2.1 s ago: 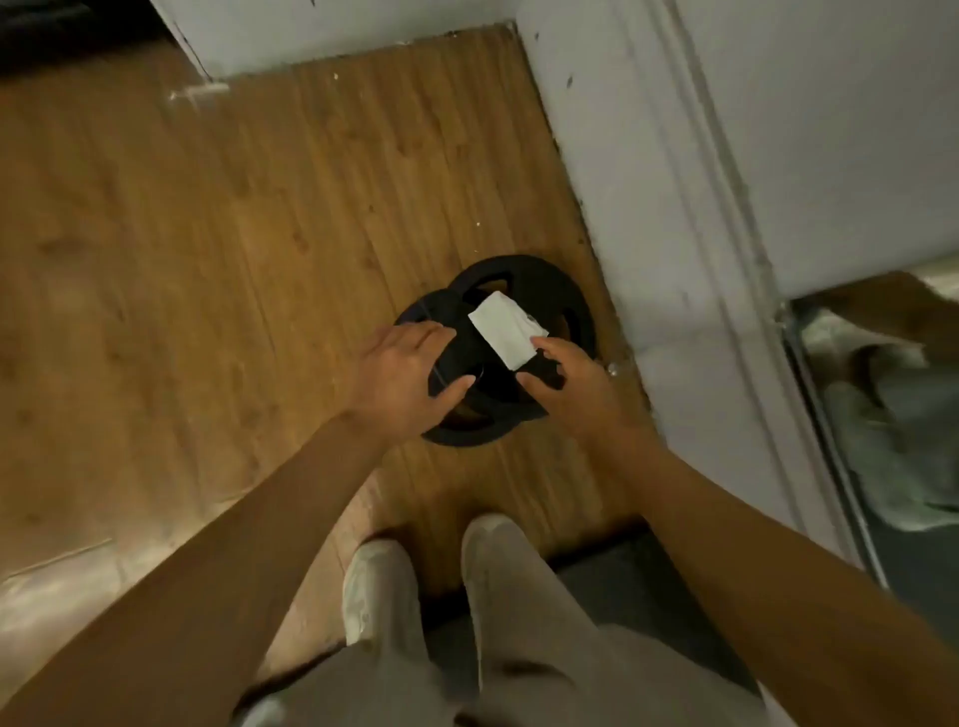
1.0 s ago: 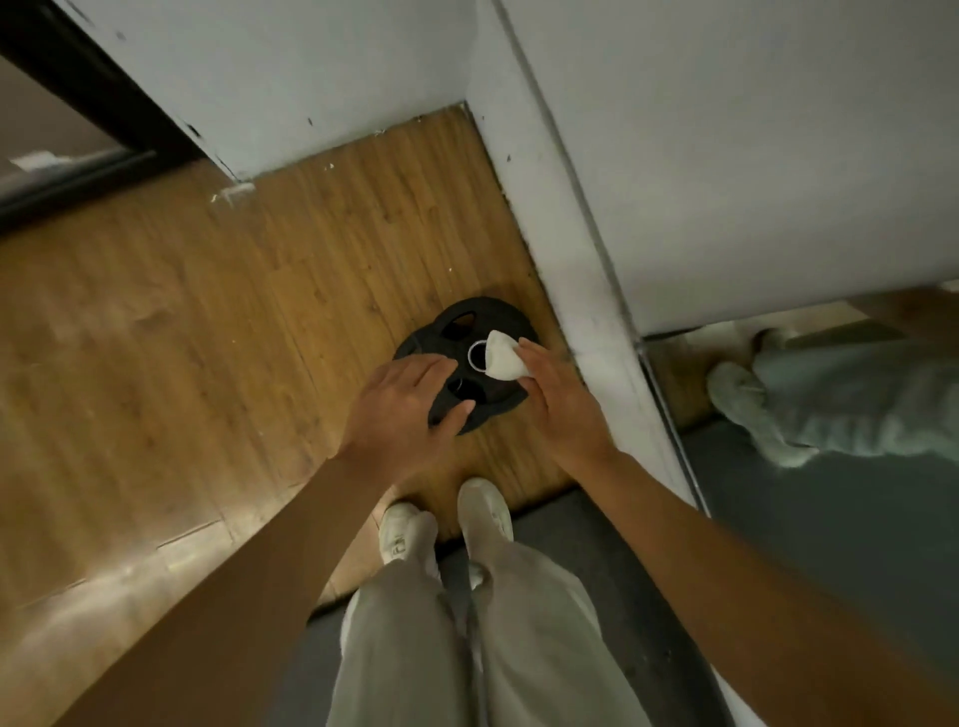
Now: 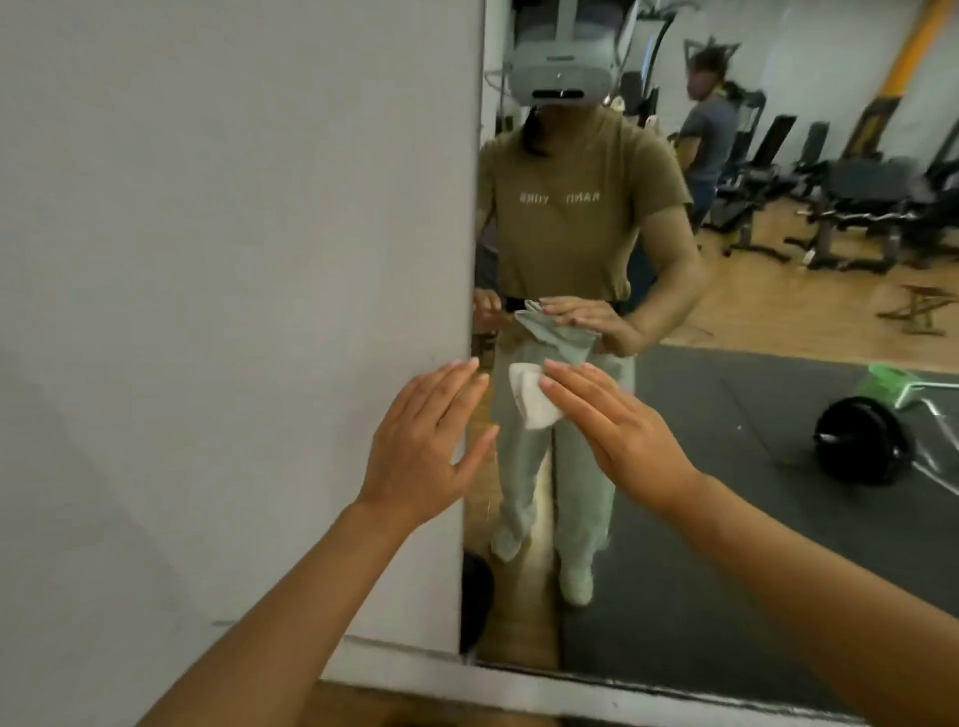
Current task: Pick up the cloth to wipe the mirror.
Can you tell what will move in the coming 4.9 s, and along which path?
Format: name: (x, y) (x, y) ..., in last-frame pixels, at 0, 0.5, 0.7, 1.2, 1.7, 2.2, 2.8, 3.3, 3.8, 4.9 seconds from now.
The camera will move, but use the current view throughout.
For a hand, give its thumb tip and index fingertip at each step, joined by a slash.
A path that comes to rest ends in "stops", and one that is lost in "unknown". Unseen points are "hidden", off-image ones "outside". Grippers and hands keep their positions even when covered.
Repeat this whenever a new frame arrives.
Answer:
white folded cloth: (532, 396) outside outside hidden hidden hidden hidden hidden hidden outside
left hand: (490, 421)/(477, 372) outside outside unknown
right hand: (583, 412)/(548, 372) outside outside unknown

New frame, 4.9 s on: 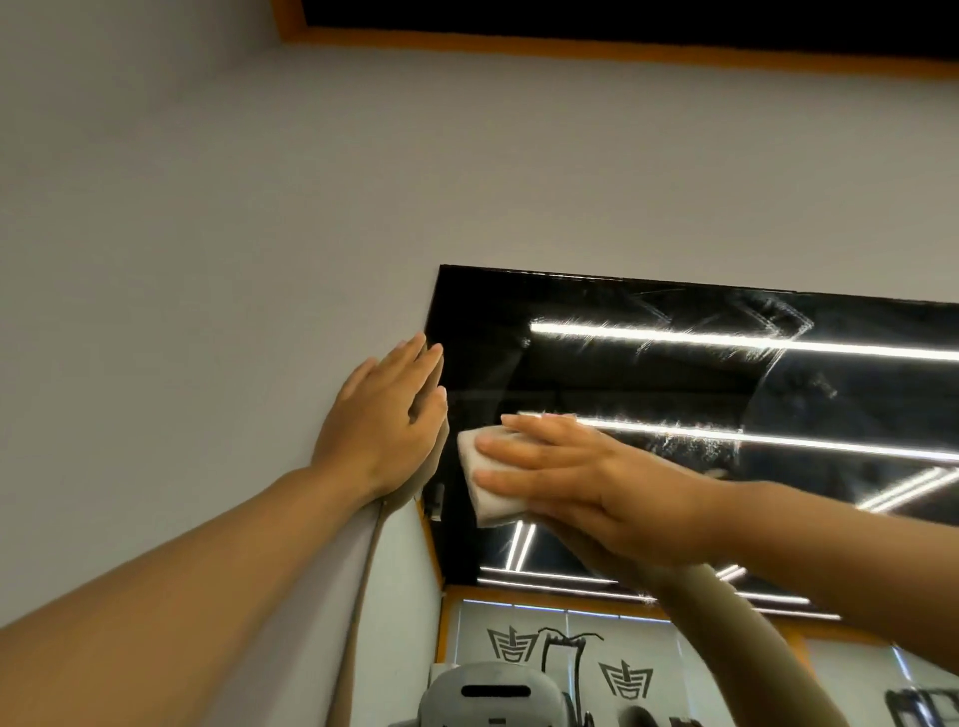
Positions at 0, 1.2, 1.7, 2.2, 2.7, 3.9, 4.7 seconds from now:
white folded cloth: (491, 474) (460, 324) (464, 449) (529, 689) (638, 520) (750, 332) (815, 455)
left hand: (440, 378)/(439, 330) (381, 390)/(392, 343) (397, 404)/(393, 353) (407, 403)/(389, 356) (409, 410)/(388, 368) (417, 424)/(392, 379) (422, 436)/(395, 406)
right hand: (535, 507)/(474, 466) (463, 343)/(452, 318) (498, 473)/(451, 420) outside/(501, 697) (702, 576)/(631, 524) (759, 363)/(753, 327) (850, 490)/(804, 432)

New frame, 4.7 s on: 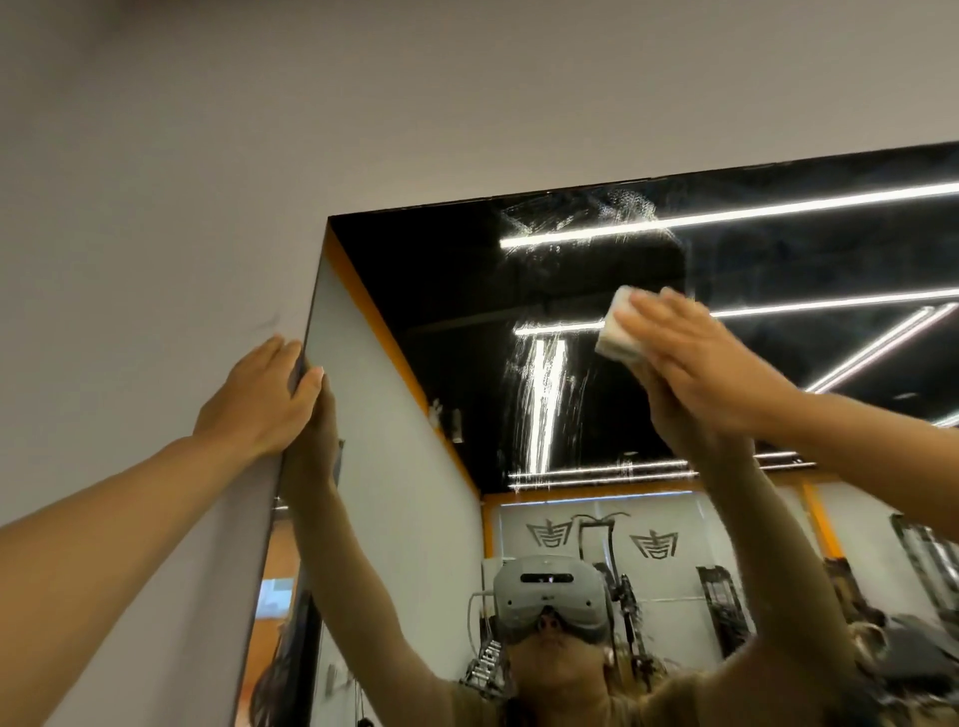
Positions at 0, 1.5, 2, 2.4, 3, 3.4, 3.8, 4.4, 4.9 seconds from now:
white folded cloth: (622, 325) (502, 359) (373, 564) (320, 505) (315, 441) outside (412, 461) (530, 486) outside
left hand: (318, 368)/(300, 348) (315, 371)/(295, 339) (310, 375)/(293, 337) (302, 387)/(292, 341) (268, 406)/(271, 360) outside/(211, 673) outside/(212, 711) outside/(210, 715) outside/(208, 710)
right hand: (646, 348)/(615, 308) (520, 383)/(496, 343) (439, 570)/(354, 553) (384, 527)/(302, 505) (342, 476)/(300, 434) outside (442, 509)/(405, 454) (571, 531)/(530, 481) outside

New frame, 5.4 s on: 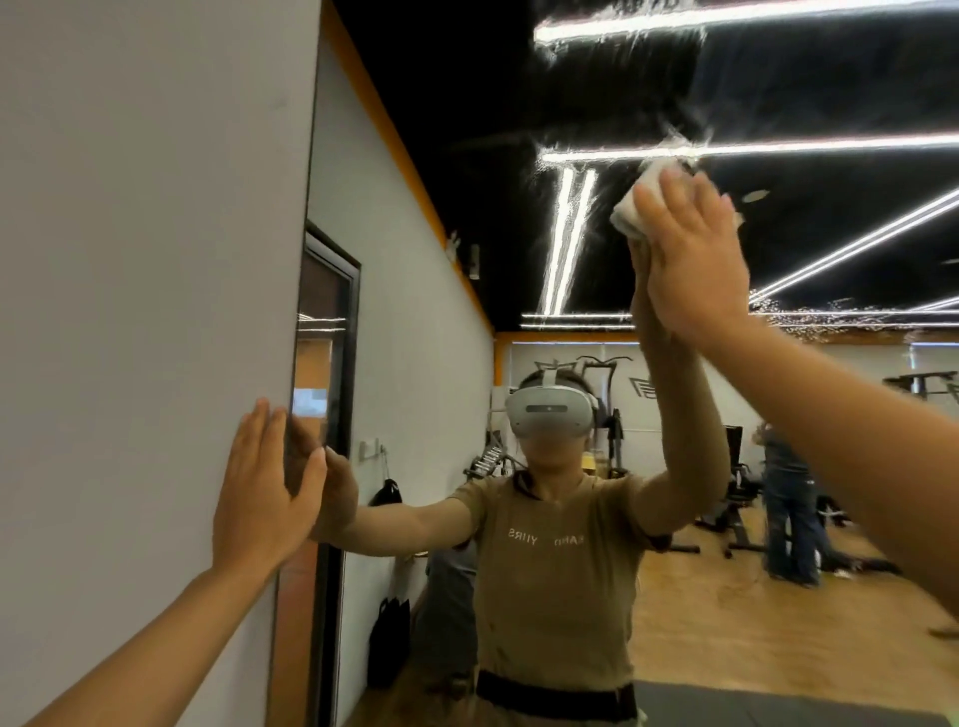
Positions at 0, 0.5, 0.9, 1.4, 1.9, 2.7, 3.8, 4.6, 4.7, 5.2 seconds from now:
white folded cloth: (640, 202) (617, 403) (599, 445) (575, 332) (450, 644) (343, 570) (309, 476) (359, 674) outside (536, 534)
left hand: (320, 450)/(280, 404) (319, 450)/(279, 404) (316, 454)/(275, 404) (318, 458)/(278, 404) (312, 468)/(278, 404) (271, 494)/(281, 428) (260, 488)/(273, 433) (288, 494)/(276, 432) (290, 493)/(277, 432) (309, 492)/(276, 432)
right hand: (660, 246)/(640, 189) (653, 453)/(616, 394) (638, 500)/(598, 442) (596, 386)/(575, 328) (505, 667)/(432, 643) (407, 587)/(329, 561) (342, 517)/(299, 471) (400, 712)/(342, 673) outside (564, 583)/(537, 530)

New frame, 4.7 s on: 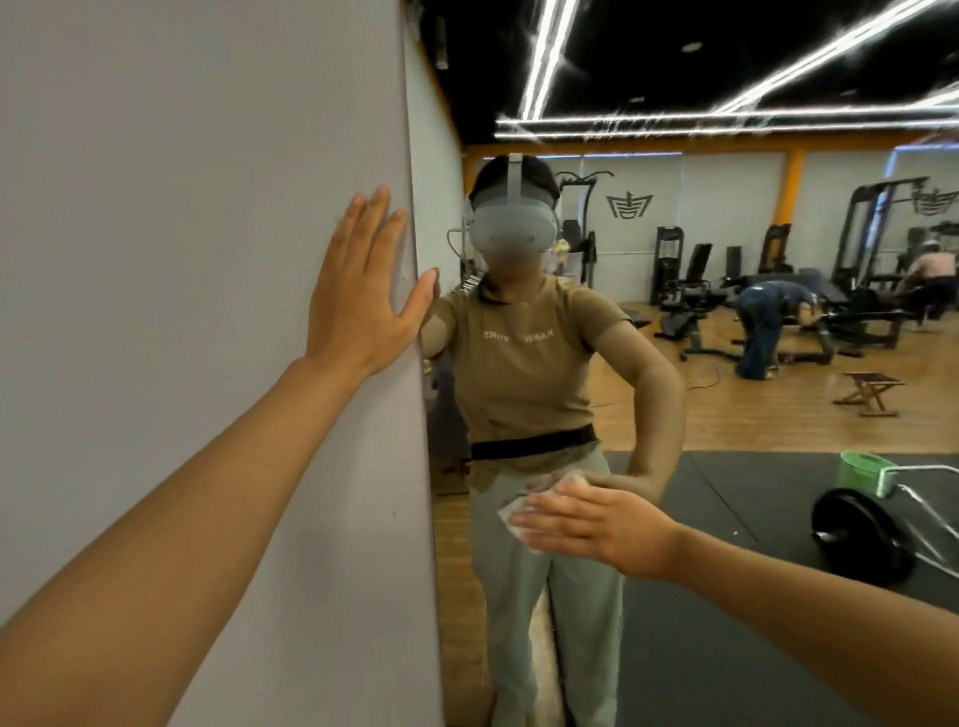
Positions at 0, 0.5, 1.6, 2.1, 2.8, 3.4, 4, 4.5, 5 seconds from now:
white folded cloth: (532, 517) (681, 295) (753, 436) (808, 407) (721, 500) (705, 363) (608, 324) (510, 577) (440, 504)
left hand: (430, 266)/(394, 204) (446, 266)/(393, 202) (463, 266)/(401, 206) (463, 268)/(401, 209) (463, 273)/(402, 211) (458, 276)/(397, 212) (454, 282)/(400, 211) (436, 296)/(398, 220) (434, 298)/(401, 225)
right hand: (579, 524)/(522, 516) (701, 337)/(691, 288) (793, 470)/(757, 423) (807, 452)/(813, 400) (755, 537)/(722, 499) (718, 412)/(718, 360) (630, 368)/(619, 316) (563, 584)/(507, 569) (479, 531)/(431, 506)

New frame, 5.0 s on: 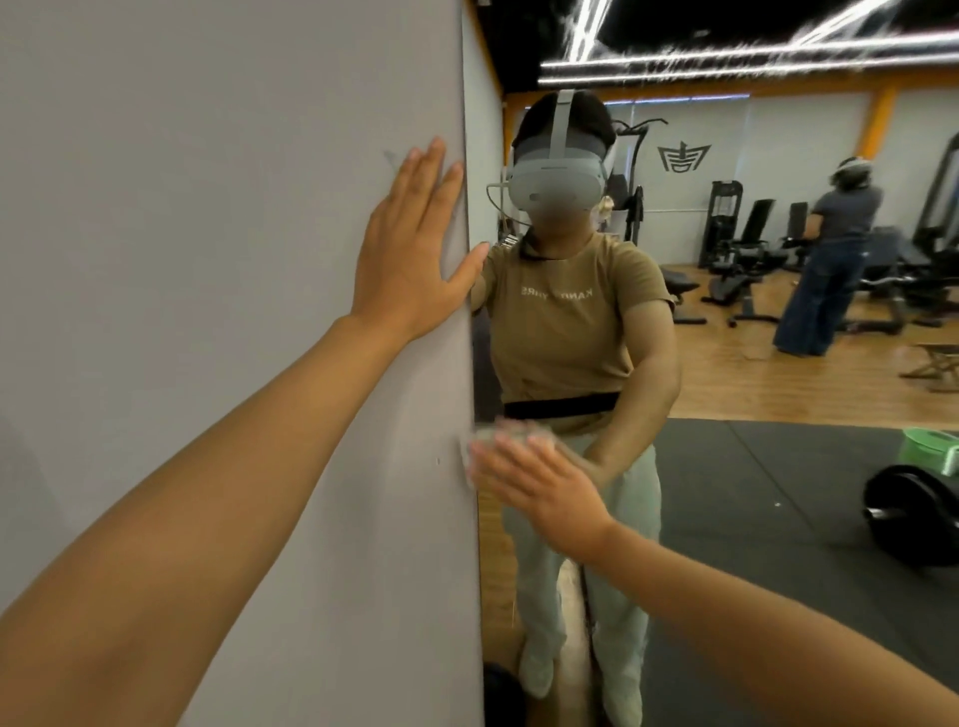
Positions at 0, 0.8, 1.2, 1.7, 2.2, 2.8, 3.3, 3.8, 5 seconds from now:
white folded cloth: (482, 454) (509, 406) (490, 584) (519, 576) (681, 446) (729, 502) (743, 621) (831, 571) (722, 586)
left hand: (483, 239)/(450, 158) (442, 508)/(430, 463) (458, 558)/(445, 524) (471, 567)/(447, 531) (473, 564)/(445, 527) (489, 565)/(444, 523) (491, 563)/(442, 528) (491, 560)/(446, 530) (488, 572)/(451, 539)
right hand: (521, 483)/(474, 456) (514, 443)/(493, 406) (521, 600)/(483, 582) (558, 596)/(508, 591) (689, 471)/(678, 438) (751, 531)/(731, 510) (747, 660)/(741, 622) (814, 597)/(833, 568) (730, 614)/(723, 585)

